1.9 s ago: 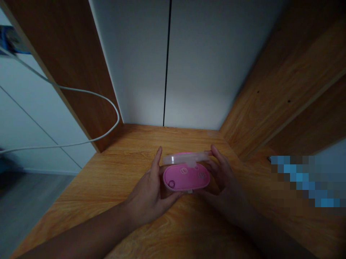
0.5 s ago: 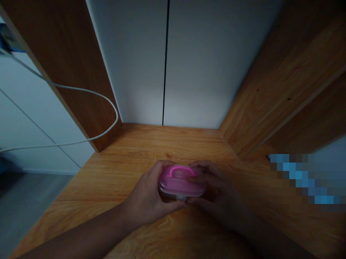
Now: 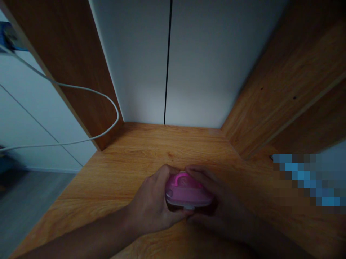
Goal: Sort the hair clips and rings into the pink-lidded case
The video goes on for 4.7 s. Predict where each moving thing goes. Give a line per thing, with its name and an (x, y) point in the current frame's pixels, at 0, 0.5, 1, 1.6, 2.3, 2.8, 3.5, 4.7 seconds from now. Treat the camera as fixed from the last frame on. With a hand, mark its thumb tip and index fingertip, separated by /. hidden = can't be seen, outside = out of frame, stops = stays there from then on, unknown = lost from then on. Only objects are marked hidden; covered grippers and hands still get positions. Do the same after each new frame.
clear plastic case with pink handle: (188, 191) (188, 190) (187, 190) (186, 188) (186, 188) (186, 188) (184, 187) (164, 174)
pink oval tray: (188, 193) (188, 192) (187, 192) (186, 190) (186, 190) (186, 190) (184, 188) (162, 178)
left hand: (190, 211)/(181, 178) (189, 207)/(180, 180) (187, 207)/(180, 176) (185, 206)/(179, 174) (185, 206)/(179, 174) (185, 206)/(180, 174) (185, 204)/(178, 172) (148, 157)/(148, 157)
right hand: (189, 219)/(186, 173) (187, 214)/(183, 173) (190, 213)/(187, 172) (191, 207)/(187, 173) (191, 208)/(187, 174) (191, 208)/(187, 174) (191, 204)/(186, 174) (159, 186)/(164, 161)

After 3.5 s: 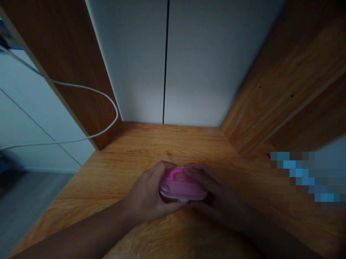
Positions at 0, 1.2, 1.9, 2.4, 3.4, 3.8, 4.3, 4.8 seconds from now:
clear plastic case with pink handle: (183, 185) (163, 173) (211, 151) (220, 146) (233, 148) (239, 149) stops
pink oval tray: (183, 186) (160, 176) hidden hidden hidden (240, 144) stops
left hand: (184, 202)/(177, 171) (147, 156)/(147, 156) unknown
right hand: (190, 202)/(184, 172) (158, 185)/(163, 160) (203, 156)/(208, 149) (222, 148)/(227, 143) (214, 137)/(226, 128) (173, 156)/(177, 154) (171, 161)/(173, 156) (173, 159)/(177, 156)

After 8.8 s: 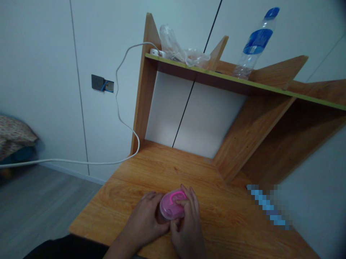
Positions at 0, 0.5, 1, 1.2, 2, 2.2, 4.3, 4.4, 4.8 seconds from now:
clear plastic case with pink handle: (173, 206) (173, 208) (175, 207) (176, 205) (183, 202) (181, 201) (180, 196) stops
pink oval tray: (173, 205) (173, 206) (175, 205) (176, 203) (182, 206) (181, 204) (181, 201) stops
bunch of small silver rings: hidden hidden hidden hidden (187, 204) (186, 202) (186, 197) stops
left hand: (173, 221)/(171, 205) (172, 224)/(171, 205) (171, 223)/(171, 202) (172, 219)/(168, 202) (166, 217)/(164, 183) (166, 216)/(167, 184) (170, 207)/(170, 188) stops
right hand: (179, 220)/(175, 204) (179, 226)/(175, 207) (180, 221)/(176, 202) (181, 221)/(183, 201) (187, 212)/(200, 194) (183, 211)/(195, 192) (202, 199)/(198, 191) unknown

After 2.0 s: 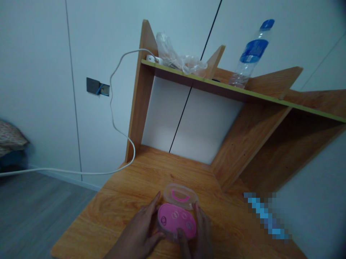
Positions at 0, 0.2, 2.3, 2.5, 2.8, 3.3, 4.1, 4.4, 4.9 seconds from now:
clear plastic case with pink handle: (178, 215) (176, 214) (176, 208) (177, 207) (176, 207) (176, 207) (177, 208) (176, 207) (179, 211)
pink oval tray: (177, 221) (176, 217) (176, 213) (177, 212) (177, 212) (176, 212) (178, 213) (175, 213) (164, 203)
dark ring: (164, 220) (163, 218) (165, 212) (165, 212) (165, 212) (165, 212) (167, 212) (163, 214) (154, 202)
bunch of small silver rings: (183, 217) (182, 215) (181, 209) (181, 209) (181, 209) (181, 209) (183, 211) (180, 212) (169, 202)
left hand: (160, 233)/(159, 194) (160, 231)/(161, 195) (164, 221)/(165, 200) (165, 223)/(166, 199) (165, 221)/(168, 199) (166, 221)/(167, 199) (162, 224)/(165, 196) (163, 225)/(165, 198) (152, 207)/(153, 191)
right hand: (182, 227)/(196, 207) (178, 226)/(191, 204) (198, 214)/(194, 204) unknown

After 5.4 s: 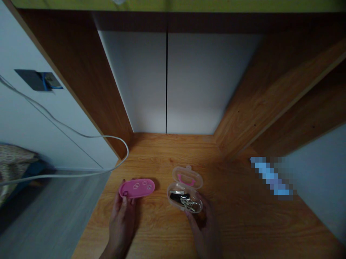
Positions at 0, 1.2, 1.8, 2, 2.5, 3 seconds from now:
pink oval tray: (137, 189) (126, 192) (126, 193) (126, 192) (131, 191) (131, 190)
dark ring: (125, 194) (123, 195) (145, 183) (160, 169) (191, 161) (208, 180)
bunch of small silver rings: (143, 185) (134, 190) (136, 194) (136, 194) (138, 191) (140, 187)
left hand: (125, 194)/(123, 181) (124, 196)/(113, 187) (124, 195)/(112, 186) (126, 195)/(113, 186) (136, 198)/(120, 185) (138, 199)/(125, 185)
right hand: (191, 210)/(197, 195) (190, 210)/(193, 197) (190, 210)/(192, 197) (190, 210)/(192, 197) (190, 210)/(193, 198) (201, 209)/(204, 196)

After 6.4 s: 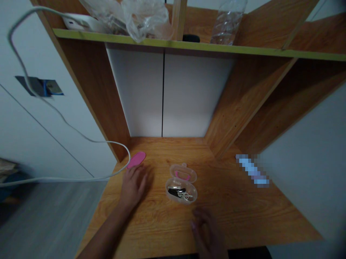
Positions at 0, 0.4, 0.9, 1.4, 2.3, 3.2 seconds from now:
clear plastic case with pink handle: (182, 189) (177, 189) (177, 193) (175, 192) (179, 188) (193, 180)
bunch of hair clips: (181, 192) (176, 192) (176, 192) (174, 191) (169, 191) (175, 195)
left hand: (146, 176)/(147, 168) (165, 197)/(166, 187) (164, 203)/(163, 185) (160, 198)/(161, 186) (168, 206)/(169, 186) (164, 205)/(174, 194)

